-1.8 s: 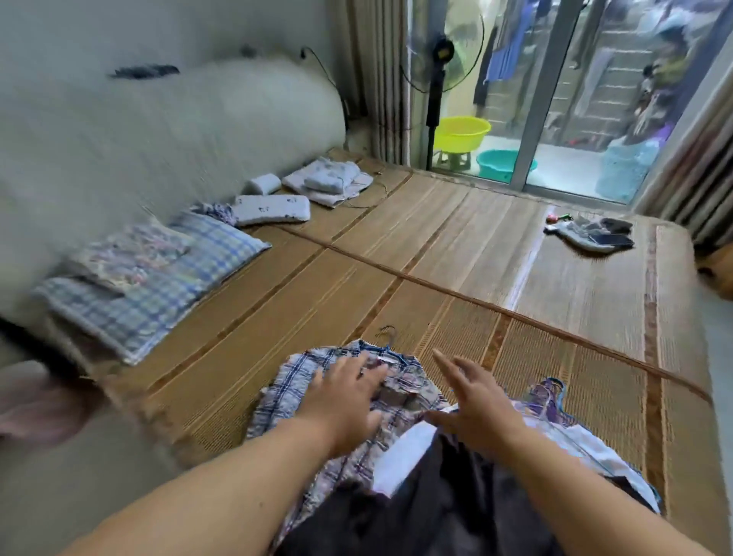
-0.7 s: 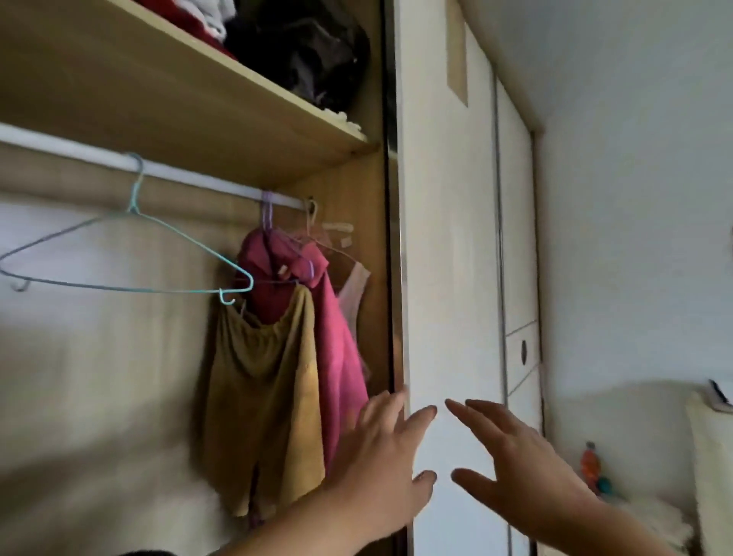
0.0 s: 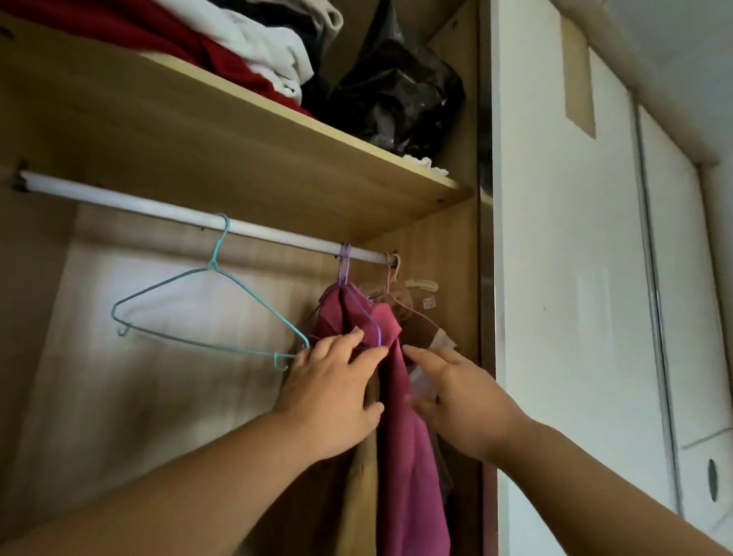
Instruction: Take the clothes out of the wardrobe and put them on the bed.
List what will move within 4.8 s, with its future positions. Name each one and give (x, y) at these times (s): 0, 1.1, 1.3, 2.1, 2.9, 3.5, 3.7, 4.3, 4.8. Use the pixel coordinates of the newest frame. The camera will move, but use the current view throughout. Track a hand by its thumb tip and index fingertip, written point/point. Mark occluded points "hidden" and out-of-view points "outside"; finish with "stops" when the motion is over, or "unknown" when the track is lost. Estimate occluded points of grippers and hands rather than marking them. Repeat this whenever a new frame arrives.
khaki shorts on purple hanger: (357, 481) (346, 390) (359, 403) (576, 535) hidden hidden hidden hidden hidden
left hand: (387, 395)/(389, 330) (328, 319)/(328, 275) (327, 311)/(320, 266) (430, 367)/(429, 296) unknown
right hand: (401, 393)/(398, 335) (386, 281)/(386, 288) (405, 280)/(407, 287) (712, 354)/(683, 352) unknown

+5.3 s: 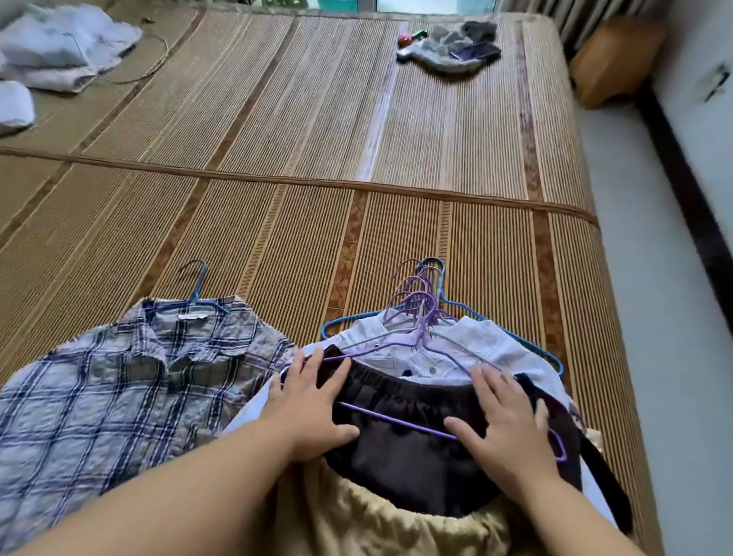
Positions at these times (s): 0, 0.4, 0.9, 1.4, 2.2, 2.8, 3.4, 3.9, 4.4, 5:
khaki shorts on purple hanger: (395, 533) (494, 552) stops
left hand: (355, 422)/(347, 352) (334, 458)/(330, 381) outside unknown
right hand: (441, 418)/(474, 360) (423, 453)/(464, 376) outside unknown

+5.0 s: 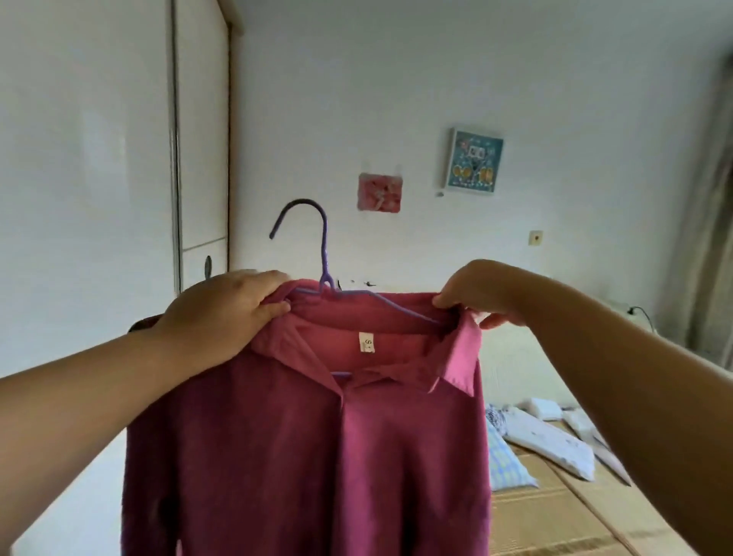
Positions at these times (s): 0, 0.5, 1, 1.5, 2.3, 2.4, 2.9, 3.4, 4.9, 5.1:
magenta collared shirt on purple hanger: (326, 447) (400, 465) (394, 463) (393, 496) outside outside outside outside outside hidden
left hand: (296, 297)/(298, 280) (390, 319)/(397, 304) (422, 334)/(431, 318) (395, 343)/(388, 342) outside outside outside outside (349, 554)/(357, 486) (247, 501)/(260, 438)
right hand: (435, 305)/(441, 304) (443, 309)/(456, 303) (457, 325)/(450, 330) (511, 390)/(517, 347) outside outside outside outside (350, 527)/(357, 462) (244, 479)/(250, 414)

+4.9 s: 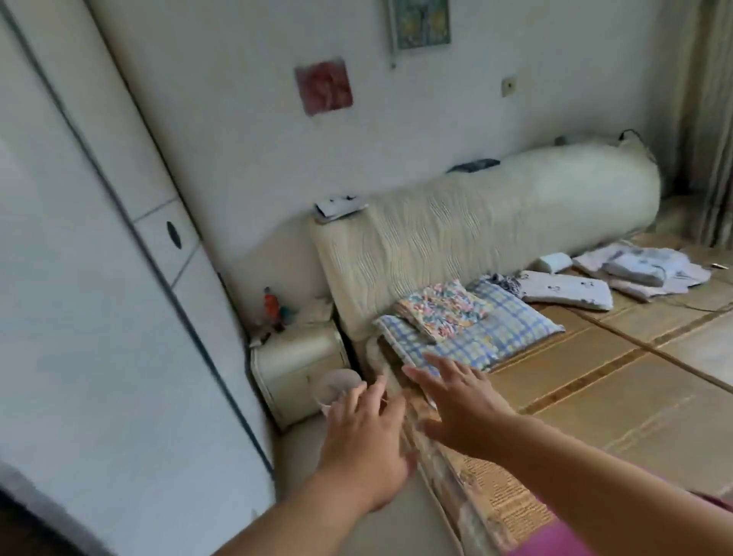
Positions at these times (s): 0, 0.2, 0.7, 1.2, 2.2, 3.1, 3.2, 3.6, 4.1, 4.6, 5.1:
white tank top on pink hanger: hidden outside outside outside outside outside outside (257, 359) (524, 366) (576, 377) (566, 380)
left hand: (420, 440)/(406, 379) (298, 434)/(286, 370) outside outside unknown
right hand: (412, 417)/(398, 357) (286, 414)/(264, 351) outside outside outside outside outside outside/(353, 2) outside (720, 124)/(695, 138) outside

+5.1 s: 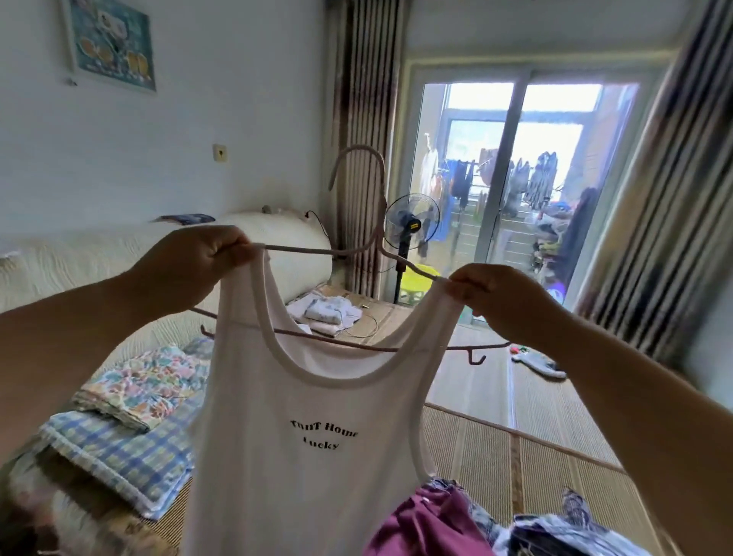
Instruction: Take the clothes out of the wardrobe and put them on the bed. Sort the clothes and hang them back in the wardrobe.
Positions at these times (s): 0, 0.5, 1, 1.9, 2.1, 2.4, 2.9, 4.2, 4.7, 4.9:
white tank top on pink hanger: (315, 436) (432, 500) outside outside (173, 536) (228, 492) (265, 478) (328, 473) stops
left hand: (258, 240)/(257, 257) (378, 298)/(369, 303) (500, 422)/(478, 421) (141, 426)/(131, 434) (162, 414)/(156, 419) (214, 391)/(210, 398) (266, 395)/(263, 400) (326, 408)/(336, 388) (376, 439)/(397, 415) (435, 507)/(458, 476)
right hand: (443, 281)/(441, 292) (585, 376)/(587, 391) outside (284, 470)/(283, 481) (285, 451)/(284, 462) (307, 427)/(303, 435) (331, 419)/(330, 428) (345, 428)/(368, 411) (403, 494)/(441, 479) outside

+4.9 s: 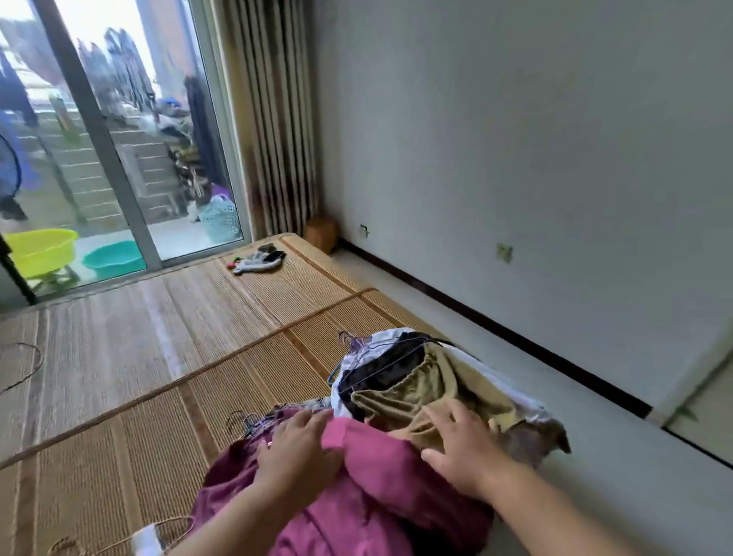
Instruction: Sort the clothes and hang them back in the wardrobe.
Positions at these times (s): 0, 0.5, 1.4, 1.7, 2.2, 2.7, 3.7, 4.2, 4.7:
khaki shorts on purple hanger: (435, 395) (435, 395) (435, 395) (437, 410) (434, 422) (436, 390) (384, 287) outside outside
left hand: (347, 442)/(335, 398) (460, 403)/(439, 373) (389, 362)/(380, 350) (380, 377)/(368, 367) (369, 383)/(348, 376) (361, 369)/(362, 369) (256, 307)/(243, 321) outside unknown
right hand: (419, 447)/(420, 401) (516, 400)/(497, 365) (448, 339)/(438, 326) (428, 346)/(419, 332) (418, 342)/(412, 340) (428, 313)/(426, 316) (367, 212)/(370, 209) (161, 402)/(153, 411) outside

